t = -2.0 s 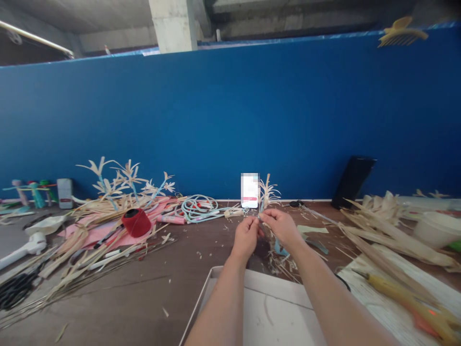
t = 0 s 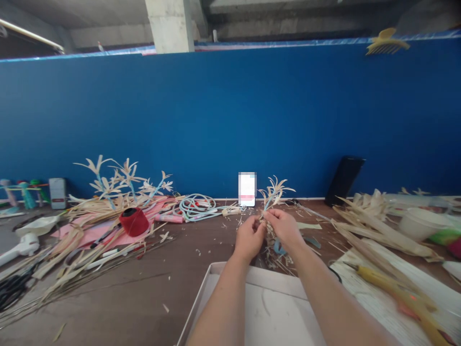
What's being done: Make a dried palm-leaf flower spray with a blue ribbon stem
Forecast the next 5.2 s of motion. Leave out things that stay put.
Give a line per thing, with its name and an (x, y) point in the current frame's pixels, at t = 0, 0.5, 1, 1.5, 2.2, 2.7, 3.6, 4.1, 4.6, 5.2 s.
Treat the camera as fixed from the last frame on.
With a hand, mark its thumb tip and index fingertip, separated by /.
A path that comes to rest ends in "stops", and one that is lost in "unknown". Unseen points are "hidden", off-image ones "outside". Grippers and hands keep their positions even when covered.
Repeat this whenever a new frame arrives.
left hand: (264, 223)/(264, 219) (260, 220)/(264, 230) (263, 221)/(266, 227) (257, 221)/(261, 228) (256, 222)/(257, 227) (258, 217)/(262, 226) (257, 220)/(260, 223) (256, 220)/(259, 223) (249, 215)/(251, 213) (262, 220)/(263, 224)

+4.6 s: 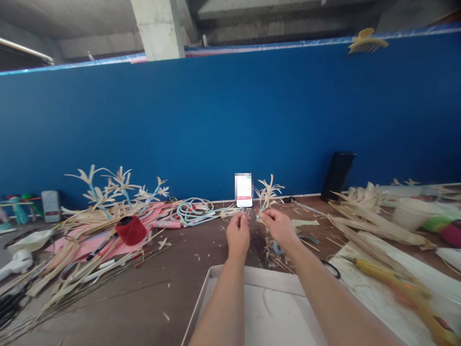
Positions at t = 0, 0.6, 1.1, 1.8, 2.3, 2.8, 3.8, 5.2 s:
palm-leaf flower spray with blue stem: (267, 196) (263, 197) (261, 195) (258, 195) (260, 195) (256, 196) (264, 194) (252, 206)
left hand: (246, 215)/(248, 213) (259, 220)/(261, 223) (258, 220)/(260, 221) (253, 221)/(256, 221) (254, 221)/(254, 217) (253, 221)/(252, 221) (257, 222)/(259, 218) (253, 220)/(253, 221)
right hand: (261, 213)/(261, 219) (261, 216)/(259, 219) (259, 215)/(258, 218) (258, 217)/(256, 219) (258, 217)/(256, 219) (257, 215)/(253, 219) (261, 212)/(261, 217) (256, 225)/(256, 227)

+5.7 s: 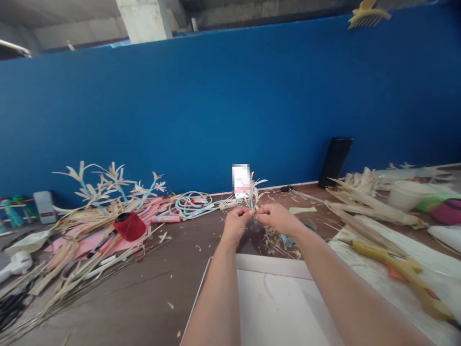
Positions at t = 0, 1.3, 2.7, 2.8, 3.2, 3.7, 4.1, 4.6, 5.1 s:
palm-leaf flower spray with blue stem: (252, 193) (250, 192) (242, 190) stops
light blue ribbon strip: (286, 239) (258, 213) hidden hidden hidden hidden hidden hidden hidden
left hand: (254, 210)/(253, 212) (249, 208)/(249, 210) (249, 205)/(247, 209) (249, 205)/(246, 208) (249, 205)/(246, 207) (245, 202)/(250, 205) (249, 207)/(251, 208) stops
right hand: (257, 217)/(258, 220) (253, 213)/(255, 220) (252, 212)/(252, 217) stops

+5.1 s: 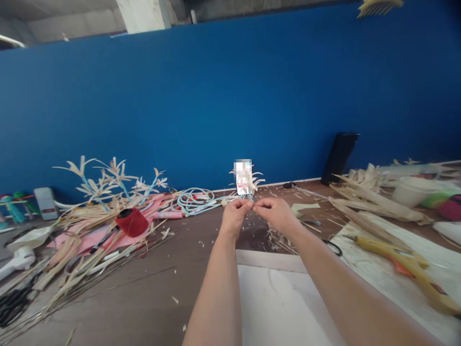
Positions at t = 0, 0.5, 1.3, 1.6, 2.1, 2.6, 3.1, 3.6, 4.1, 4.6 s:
light blue ribbon strip: hidden hidden (260, 209) (261, 208) (260, 208) (259, 209) (258, 209) (264, 211) (269, 220) (269, 220)
right hand: (255, 206)/(254, 211) (254, 206)/(256, 210) (255, 206)/(253, 209) (255, 206)/(254, 208) (256, 206)/(255, 209) (255, 206)/(253, 208) (258, 207)/(259, 210) (265, 200)/(260, 198) (263, 198)/(262, 200) (264, 199)/(265, 204)

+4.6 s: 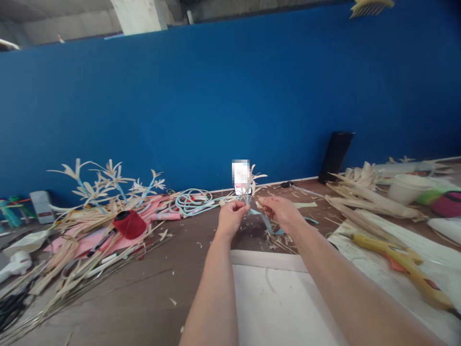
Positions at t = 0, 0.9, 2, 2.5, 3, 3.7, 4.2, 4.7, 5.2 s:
palm-leaf flower spray with blue stem: (249, 185) (249, 186) (248, 186) (244, 187) (241, 187) (247, 184) (239, 187) (236, 187) (235, 185)
light blue ribbon strip: (266, 220) (265, 221) (262, 207) (260, 208) (259, 208) (309, 225) (307, 226) stops
right hand: (260, 199)/(262, 204) (263, 198)/(260, 193) (254, 209)/(253, 210) (254, 207)/(252, 209) (252, 207)/(250, 209) (251, 204)/(250, 207) (250, 205)/(248, 209) stops

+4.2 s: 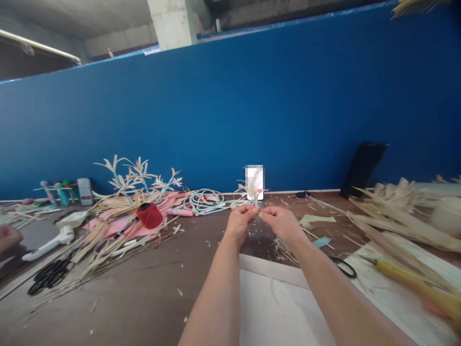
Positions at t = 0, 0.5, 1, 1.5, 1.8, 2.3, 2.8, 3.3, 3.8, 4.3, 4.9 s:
palm-leaf flower spray with blue stem: (251, 192) (249, 192) (248, 190) (249, 190) (251, 189) (256, 190) (256, 188) (257, 189) (260, 189) stops

